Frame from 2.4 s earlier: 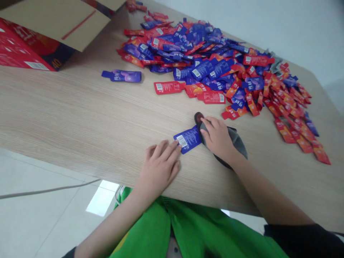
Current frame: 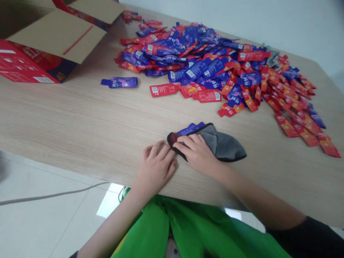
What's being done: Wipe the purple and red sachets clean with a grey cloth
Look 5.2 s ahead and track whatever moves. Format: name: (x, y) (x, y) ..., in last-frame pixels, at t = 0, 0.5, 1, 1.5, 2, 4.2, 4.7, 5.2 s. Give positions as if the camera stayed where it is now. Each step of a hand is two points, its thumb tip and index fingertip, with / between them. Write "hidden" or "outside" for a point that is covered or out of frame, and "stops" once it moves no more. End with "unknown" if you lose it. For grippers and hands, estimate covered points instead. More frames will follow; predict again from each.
purple sachet: (188, 131) (190, 133) (190, 139) (190, 138) (184, 144) hidden hidden hidden
red sachet with orange fruit print: (254, 55) (254, 55) (254, 55) (254, 55) (254, 55) (254, 55) (242, 56) (249, 33)
dark grey cloth with black trim: (216, 144) (240, 136) (244, 134) (244, 142) (229, 149) (222, 122) stops
left hand: (174, 159)/(178, 148) (179, 151)/(186, 140) (193, 156)/(194, 146) (183, 154)/(184, 140) (181, 160)/(182, 147) unknown
right hand: (188, 145)/(176, 141) (207, 124)/(197, 120) (214, 119)/(206, 115) (227, 126)/(218, 121) (193, 140)/(189, 132) (227, 35)/(227, 40) (242, 63)/(243, 56) (243, 47)/(238, 49)

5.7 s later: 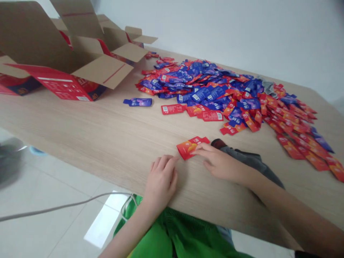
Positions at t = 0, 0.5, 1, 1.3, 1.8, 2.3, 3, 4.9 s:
red sachet with orange fruit print: (192, 147) (193, 147) (187, 153) (187, 148) (184, 151) (193, 149) (194, 148) hidden
dark grey cloth with black trim: (245, 160) (252, 167) (215, 155) (218, 158) (214, 152) (221, 163) (227, 157) (235, 71)
left hand: (173, 170)/(179, 161) (183, 163)/(184, 152) (183, 163)/(184, 153) (182, 164)/(184, 151) (183, 167)/(187, 157) (183, 169)/(189, 158) (184, 168)/(190, 158) unknown
right hand: (205, 159)/(192, 158) (233, 155)/(228, 146) (187, 149)/(184, 138) (200, 144)/(197, 135) (187, 146)/(182, 136) (206, 140)/(201, 133) (211, 144)/(202, 139) unknown

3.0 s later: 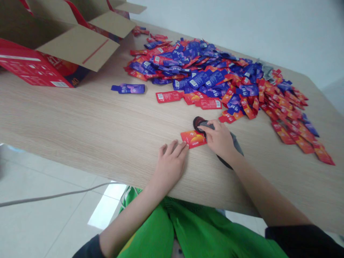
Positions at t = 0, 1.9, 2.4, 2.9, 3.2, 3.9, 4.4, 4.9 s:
red sachet with orange fruit print: (194, 138) hidden (196, 141) (198, 140) (196, 144) (202, 139) (190, 146) (194, 149)
dark grey cloth with black trim: (226, 145) (236, 53) stops
light grey cloth: (268, 72) hidden hidden (246, 147) (238, 146) (180, 149) (200, 144) (210, 144)

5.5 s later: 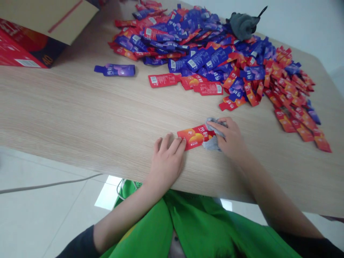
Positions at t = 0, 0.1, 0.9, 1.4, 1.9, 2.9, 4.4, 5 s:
red sachet with orange fruit print: (195, 136) (196, 138) (199, 134) (200, 148) (198, 137) (190, 144) (200, 139) (197, 141)
light grey cloth: (215, 133) (219, 133) (215, 132) (222, 144) (219, 143) (201, 139) (215, 132) (208, 131)
left hand: (180, 154)/(185, 143) (184, 153)/(187, 146) (194, 154)/(199, 142) (196, 145)/(198, 135) (185, 150)/(187, 137) (185, 163)/(187, 146) (187, 160)/(189, 144) (187, 161)/(189, 145)
right hand: (219, 133)/(209, 123) (224, 130)/(215, 119) (219, 133)/(209, 122) (225, 137)/(215, 126) (223, 135)/(216, 123) (198, 145)/(193, 133) (215, 134)/(213, 123) (211, 132)/(203, 126)

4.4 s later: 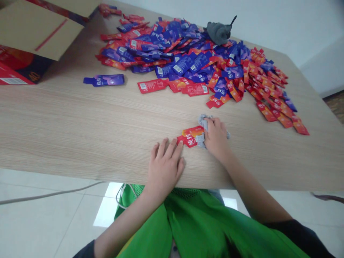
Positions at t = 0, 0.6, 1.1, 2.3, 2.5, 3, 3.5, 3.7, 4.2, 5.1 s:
red sachet with orange fruit print: (192, 136) (189, 139) (194, 139) (192, 140) (187, 141) (194, 140) (197, 139) (189, 140) (197, 139) (199, 135)
light grey cloth: (206, 129) (198, 128) (186, 130) (212, 117) (198, 134) (210, 131) (218, 131) (201, 132) (217, 131) (196, 145)
right hand: (206, 131)/(203, 120) (201, 129)/(194, 124) (188, 129)/(182, 125) (213, 123)/(205, 115) (193, 141)/(191, 129) (208, 133)/(201, 123) (219, 134)/(212, 125) (202, 138)/(194, 127) (216, 136)/(211, 123) (203, 150)/(191, 135)

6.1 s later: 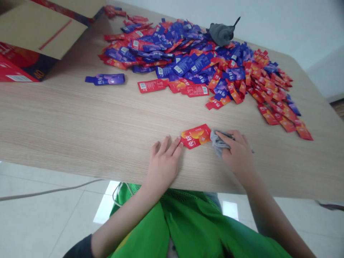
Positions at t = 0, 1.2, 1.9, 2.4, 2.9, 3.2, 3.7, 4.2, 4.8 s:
red sachet with orange fruit print: (195, 137) (196, 140) (204, 132) (191, 142) (190, 142) (190, 144) (187, 139) (194, 140) (193, 141)
light grey cloth: (220, 141) (215, 137) (229, 147) (207, 135) (206, 134) (188, 135) (198, 132) (212, 129) (210, 130)
left hand: (175, 157)/(183, 145) (181, 154)/(184, 146) (188, 138)/(194, 138) (185, 162)/(185, 149) (184, 164)/(184, 147) stops
right hand: (227, 146)/(215, 132) (222, 142)/(209, 129) (230, 146)/(223, 136) (206, 141)/(198, 127) (207, 138)/(203, 125) (187, 142)/(180, 127) (196, 138)/(195, 120) (215, 133)/(209, 118) (212, 129)/(207, 117)

